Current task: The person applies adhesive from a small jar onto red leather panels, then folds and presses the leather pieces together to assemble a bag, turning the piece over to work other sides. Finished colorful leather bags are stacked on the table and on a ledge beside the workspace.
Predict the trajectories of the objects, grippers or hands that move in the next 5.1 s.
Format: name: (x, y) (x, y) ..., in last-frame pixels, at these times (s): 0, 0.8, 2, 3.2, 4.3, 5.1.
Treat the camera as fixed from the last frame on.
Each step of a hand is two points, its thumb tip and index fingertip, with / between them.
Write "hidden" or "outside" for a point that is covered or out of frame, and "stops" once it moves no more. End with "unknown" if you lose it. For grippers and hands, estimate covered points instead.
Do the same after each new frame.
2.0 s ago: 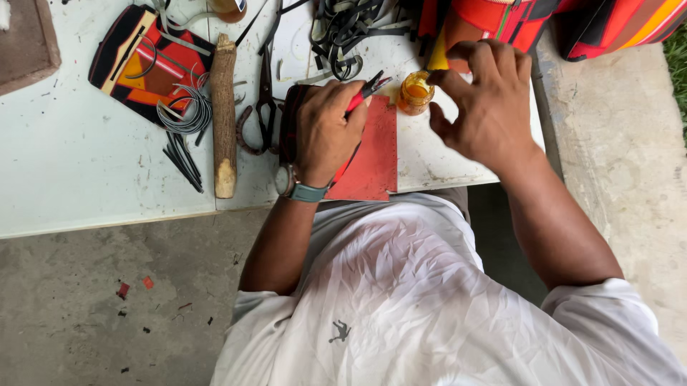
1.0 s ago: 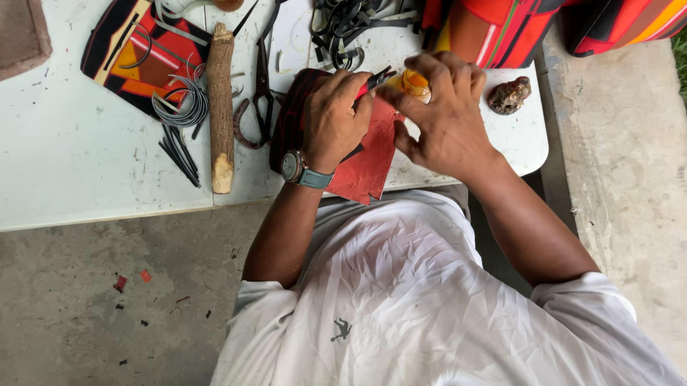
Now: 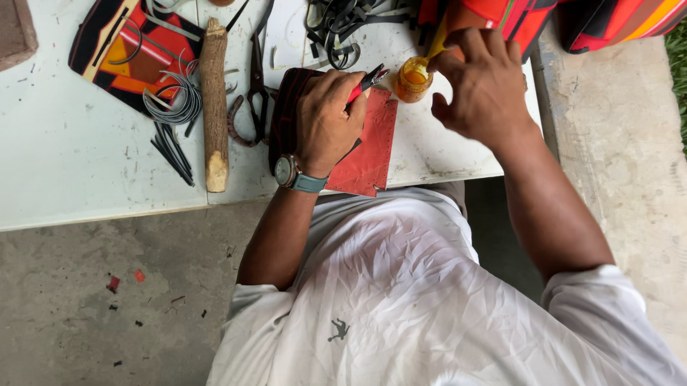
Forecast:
red and black patchwork leather panel: (335, 133) (334, 133) (304, 112) (315, 106) stops
left hand: (363, 91)/(362, 75) (365, 91)/(361, 75) (256, 62)/(198, 44) (369, 99)/(351, 89) (366, 92)/(360, 84) (373, 86)/(362, 82)
right hand: (442, 96)/(435, 69) (400, 140)/(379, 98) (355, 131)/(377, 57) (410, 115)/(411, 82) (396, 144)/(391, 80) (392, 127)/(392, 67)

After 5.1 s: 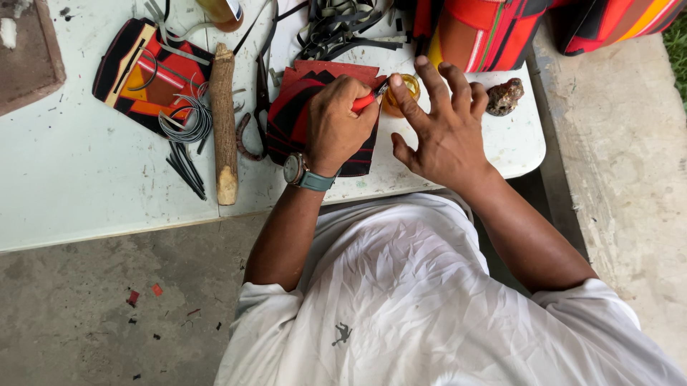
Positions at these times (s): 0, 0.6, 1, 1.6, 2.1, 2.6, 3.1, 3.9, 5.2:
red and black patchwork leather panel: (322, 118) (323, 119) (323, 120) (313, 138) (309, 142) (313, 132) (327, 96) (296, 84) (341, 101)
left hand: (374, 98)/(364, 95) (377, 100)/(359, 96) (378, 103)/(359, 100) (286, 145)/(264, 130) (253, 165)/(234, 141) (235, 175)/(215, 152) (236, 134)/(214, 117) (339, 133)/(335, 110) (342, 141)/(349, 126)
right hand: (395, 136)/(391, 79) (404, 128)/(405, 71) (404, 126)/(399, 85) (422, 130)/(416, 95) (422, 126)/(419, 91) (409, 105)/(423, 65) (384, 84)/(424, 20) (460, 80)/(455, 13) (411, 153)/(413, 72)

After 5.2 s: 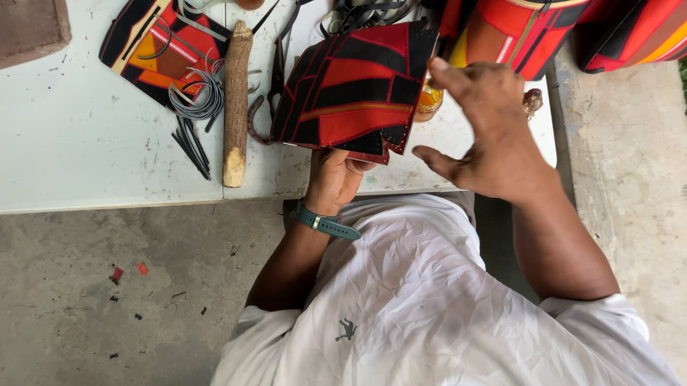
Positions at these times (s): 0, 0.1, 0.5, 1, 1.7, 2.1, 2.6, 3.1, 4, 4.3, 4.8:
red and black patchwork leather panel: (354, 94) (354, 96) (351, 125) (331, 85) (339, 87) (336, 113) (340, 118) (346, 125) (337, 117) (336, 115) (312, 106)
left hand: (351, 135)/(360, 120) (354, 132)/(361, 117) (359, 153)/(359, 134) (328, 140)/(329, 114) (346, 137)/(348, 128) (343, 147)/(341, 128) (353, 149)/(356, 133) (355, 160)/(358, 136) (361, 153)/(343, 117) (364, 158)/(338, 116) (304, 125)/(290, 106)
right hand: (423, 152)/(438, 69) (419, 140)/(418, 64) (384, 93)/(381, 32) (431, 135)/(427, 103) (432, 128)/(440, 75) (386, 112)/(367, 56) (382, 121)/(354, 74) (399, 144)/(368, 92) (354, 115)/(353, 50) (346, 124)/(342, 65) (406, 123)/(412, 51)

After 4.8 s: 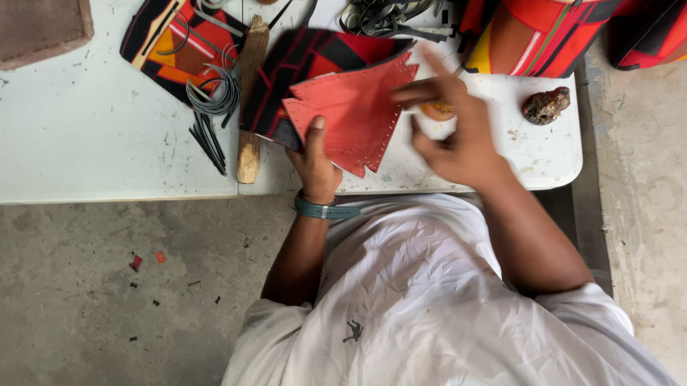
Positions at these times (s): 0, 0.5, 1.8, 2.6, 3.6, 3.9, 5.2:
red and black patchwork leather panel: (327, 102) (338, 88) (345, 73) (346, 64) (336, 59) (345, 54) (343, 50)
left hand: (318, 121)/(305, 102) (310, 138)/(295, 104) (316, 114)/(309, 93) (327, 106)/(317, 88) (326, 107)/(313, 80) (352, 108)/(330, 80) (334, 116)/(331, 105)
right hand: (423, 121)/(433, 47) (454, 163)/(447, 89) (428, 175)/(414, 116) (443, 175)/(416, 154) (461, 173)/(453, 123) (443, 188)/(420, 143) (460, 131)/(438, 85)

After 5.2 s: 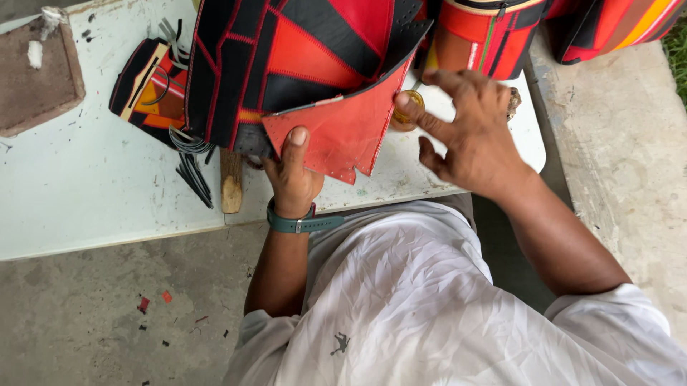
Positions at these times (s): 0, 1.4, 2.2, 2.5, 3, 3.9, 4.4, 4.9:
red and black patchwork leather panel: (306, 80) (502, 87) (600, 137) (620, 126) stops
red and black patchwork leather panel: hidden hidden outside outside outside (365, 114) (374, 125) (366, 128)
left hand: (310, 140)/(304, 130) (473, 167)/(480, 144) (582, 190)/(570, 158) (567, 71)/(562, 55) outside (333, 168)/(321, 163) (362, 193)/(356, 183) (358, 197)/(351, 157)
right hand: (428, 139)/(396, 100) outside outside (672, 150)/outside (596, 150)/(682, 109) (400, 139)/(456, 59) (416, 142)/(448, 79) (410, 146)/(436, 86)

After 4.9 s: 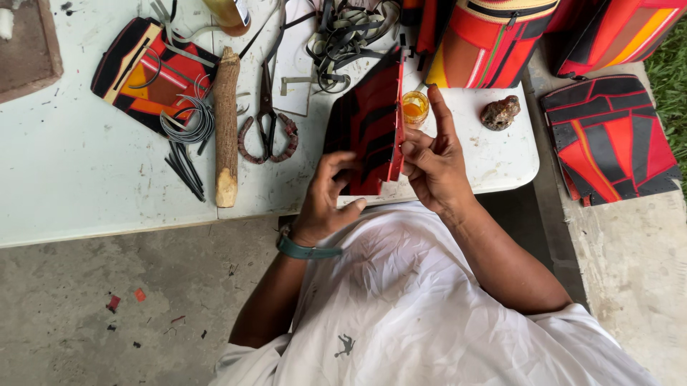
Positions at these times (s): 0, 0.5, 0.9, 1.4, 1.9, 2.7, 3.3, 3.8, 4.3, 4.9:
red and black patchwork leather panel: (367, 127) (364, 138) (307, 135) (296, 143) (310, 147) stops
left hand: (356, 195)/(350, 155) (344, 147)/(327, 114) (246, 163)/(255, 152) (371, 186)/(332, 112) (375, 176)/(377, 138) (365, 172)/(361, 129) (363, 171)/(359, 128) (364, 169)/(360, 125) stops
right hand: (409, 148)/(436, 90) (394, 172)/(419, 100) (392, 170)/(414, 94) (384, 162)/(403, 90) (410, 137)/(416, 106) (423, 159)/(396, 105) (424, 199)/(384, 169) (416, 201)/(376, 176) (416, 185)/(382, 168) (436, 127)/(429, 106)

